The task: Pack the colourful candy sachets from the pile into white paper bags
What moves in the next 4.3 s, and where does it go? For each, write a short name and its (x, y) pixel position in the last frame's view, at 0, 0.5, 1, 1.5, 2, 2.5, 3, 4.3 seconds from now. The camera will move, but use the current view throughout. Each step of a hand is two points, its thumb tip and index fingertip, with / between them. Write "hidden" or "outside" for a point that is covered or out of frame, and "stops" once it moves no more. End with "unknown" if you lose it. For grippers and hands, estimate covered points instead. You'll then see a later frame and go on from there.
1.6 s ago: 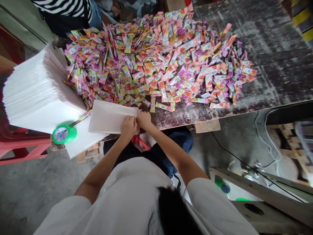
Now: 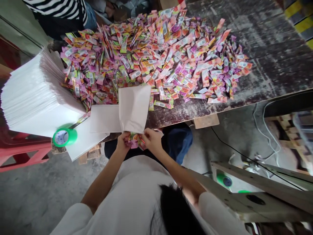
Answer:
white paper bag: (134, 108) (139, 124) (143, 126) (144, 118) (151, 106) (151, 117) (155, 109) (149, 115)
bunch of colourful candy sachets: (134, 140) (140, 151) (143, 141) (143, 109) (151, 93) (149, 114) (148, 105) hidden
left hand: (130, 131)/(129, 134) (130, 148)/(129, 155) (130, 143)/(126, 151) (128, 107)/(120, 118) (134, 102)/(126, 114) (137, 112)/(130, 124) (134, 111)/(128, 124) unknown
right hand: (142, 134)/(144, 138) (150, 148)/(151, 151) (155, 142)/(155, 145) (159, 98)/(163, 108) (166, 91)/(172, 103) (168, 101)/(174, 112) (174, 101)/(178, 112) (163, 130)/(163, 122)

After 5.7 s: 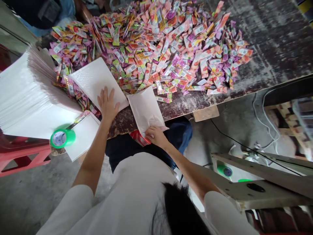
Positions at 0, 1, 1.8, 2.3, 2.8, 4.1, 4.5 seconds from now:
white paper bag: (147, 112) (149, 113) (147, 105) (151, 108) hidden hidden hidden
white paper bag: (99, 85) (108, 96) (108, 96) (108, 96) (111, 102) (133, 103) (133, 103)
left hand: (121, 104)/(114, 94) (143, 132)/(150, 125) (140, 118)/(136, 116) (130, 112)/(129, 108) (121, 119)/(120, 110) (129, 85)/(129, 85) (131, 70)/(128, 70)
right hand: (145, 136)/(146, 137) (172, 125)/(164, 119) (160, 114)/(162, 111) (162, 107)/(159, 106) outside (162, 81)/(162, 82) (148, 71)/(153, 70)

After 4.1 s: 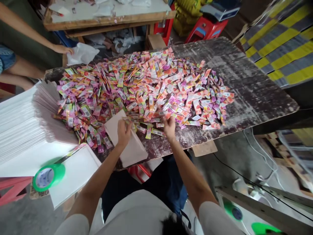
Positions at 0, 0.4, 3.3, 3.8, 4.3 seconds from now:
white paper bag: (127, 140) (127, 140) (127, 140) (127, 140) (146, 131)
left hand: (131, 122)/(130, 121) (133, 106)/(130, 105) (133, 121)/(128, 120) (119, 115)/(120, 109) (125, 124)/(124, 120)
right hand: (162, 117)/(162, 117) (149, 106)/(153, 105) (148, 116)/(153, 114) (141, 119)/(147, 116) (152, 117)/(158, 111)

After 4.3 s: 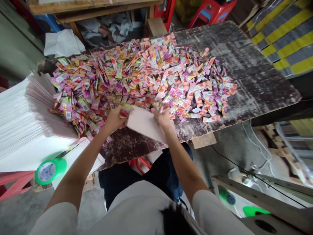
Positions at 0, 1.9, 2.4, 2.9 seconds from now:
white paper bag: (147, 124) (141, 144) stops
bunch of colourful candy sachets: hidden hidden (142, 120) (195, 125)
left hand: (125, 117)/(124, 113) (117, 113)/(113, 113) (139, 125)/(138, 123) (121, 108)/(120, 110)
right hand: (153, 110)/(158, 103) (157, 99)/(159, 94) (146, 122)/(148, 117) (186, 121)/(187, 119)

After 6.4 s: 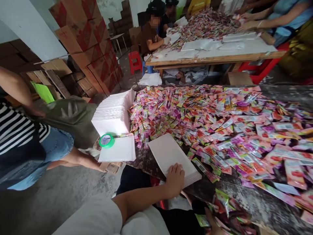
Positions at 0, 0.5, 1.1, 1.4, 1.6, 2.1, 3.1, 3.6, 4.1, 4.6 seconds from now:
white paper bag: (173, 160) (171, 156) (166, 150) (175, 144) (173, 145) (179, 142) (182, 141) (190, 139) (193, 147) (185, 149)
bunch of colourful candy sachets: hidden hidden (191, 175) (193, 173) (192, 170) (191, 169) (193, 170) (195, 171) (192, 183) (182, 181)
left hand: (183, 179)/(184, 172) (180, 173)/(182, 173) (183, 160)/(182, 161) (188, 163)/(188, 162) (182, 164)/(184, 163) (188, 164)/(190, 164) (192, 169)/(191, 170) (181, 166)/(180, 164) (183, 177)/(184, 173) (191, 176)/(186, 163)

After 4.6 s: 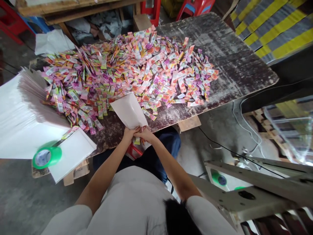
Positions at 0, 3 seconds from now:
white paper bag: (130, 112) (129, 123)
left hand: (142, 129)/(136, 122) (138, 128)/(140, 127)
right hand: (134, 136)/(135, 133) (130, 144)/(135, 130)

